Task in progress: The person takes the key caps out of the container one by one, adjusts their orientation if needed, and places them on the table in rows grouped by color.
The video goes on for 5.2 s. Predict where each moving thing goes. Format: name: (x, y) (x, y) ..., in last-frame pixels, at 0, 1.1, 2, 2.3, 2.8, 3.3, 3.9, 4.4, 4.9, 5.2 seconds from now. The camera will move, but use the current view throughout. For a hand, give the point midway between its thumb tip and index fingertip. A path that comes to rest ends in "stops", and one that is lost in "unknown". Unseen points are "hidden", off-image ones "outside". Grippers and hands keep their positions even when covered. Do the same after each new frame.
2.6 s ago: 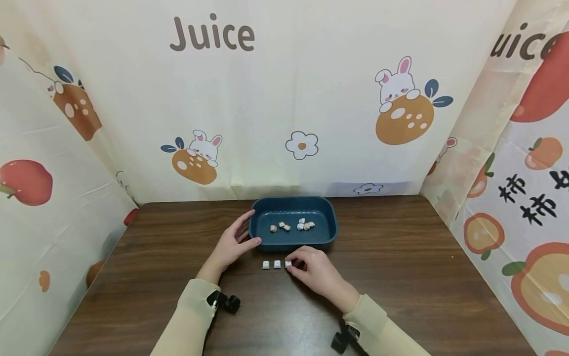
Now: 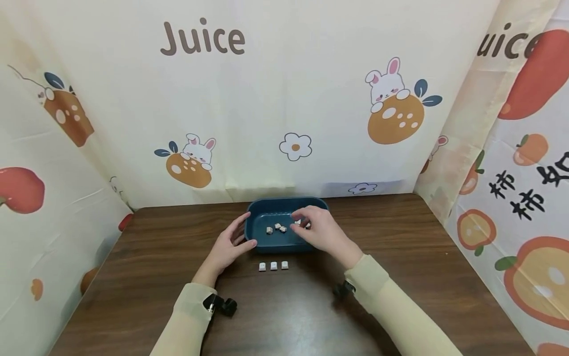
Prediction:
white key cap: (298, 222) (297, 221) (300, 221) (298, 221) (294, 218) (293, 218) (289, 220) (288, 245) (287, 263) (290, 264)
right hand: (291, 225) (294, 217) (297, 221) (296, 222) (291, 221) (290, 220) (288, 223) (286, 249) (285, 267) (288, 268)

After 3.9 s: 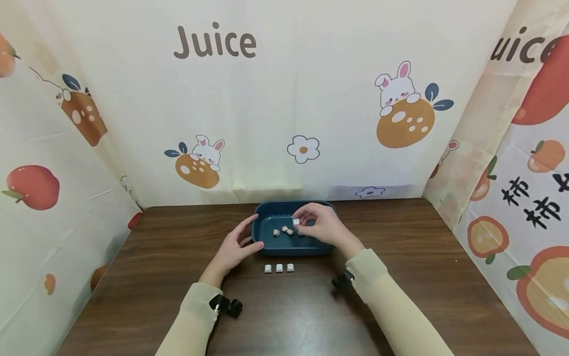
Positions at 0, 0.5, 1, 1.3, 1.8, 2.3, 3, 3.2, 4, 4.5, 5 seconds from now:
white key cap: (296, 222) (294, 248) (294, 266) (296, 267) (301, 268) stops
right hand: (295, 225) (293, 251) (291, 270) (295, 270) (299, 272) (300, 271) (301, 270) (300, 270) (301, 271) (305, 268) (308, 256)

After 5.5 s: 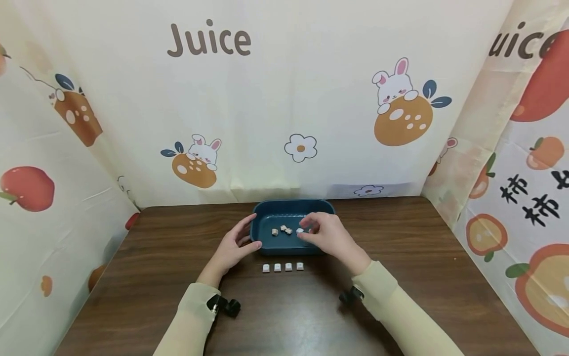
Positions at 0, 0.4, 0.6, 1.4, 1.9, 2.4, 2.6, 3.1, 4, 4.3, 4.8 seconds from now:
white key cap: (300, 230) (300, 231) (300, 231) (300, 231) (300, 231) (300, 231) (299, 230) (296, 225) (294, 222) (295, 218) (304, 224)
right hand: (299, 233) (291, 228) (292, 227) (296, 232) (296, 234) (297, 234) (296, 234) (294, 227) (292, 224) (293, 221) (301, 227)

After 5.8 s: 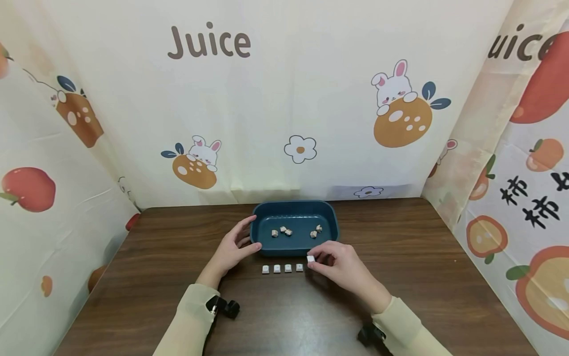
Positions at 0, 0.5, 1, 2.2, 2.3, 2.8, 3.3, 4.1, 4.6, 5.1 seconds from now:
right hand: (309, 264) (309, 274) (310, 270) (310, 270) (310, 270) (310, 269) (312, 268) (297, 234) (280, 220) (271, 219)

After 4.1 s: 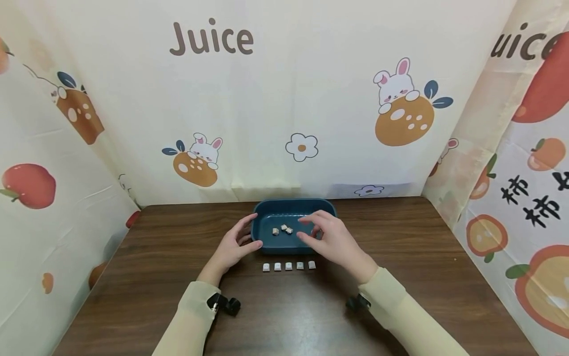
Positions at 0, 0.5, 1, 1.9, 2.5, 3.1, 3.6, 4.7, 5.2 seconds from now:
right hand: (298, 233) (282, 218) (272, 217) (272, 231) (273, 234) (273, 232) (274, 230) (273, 230) (277, 227)

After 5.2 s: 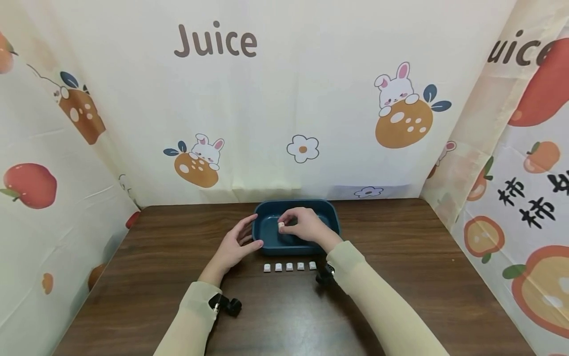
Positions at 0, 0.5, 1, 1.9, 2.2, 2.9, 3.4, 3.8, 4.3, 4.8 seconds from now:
beige key cap: (281, 225) (283, 230) (278, 248) (271, 272) (268, 277) (266, 285) stops
right hand: (278, 228) (280, 234) (275, 251) (267, 277) (265, 282) (264, 289) stops

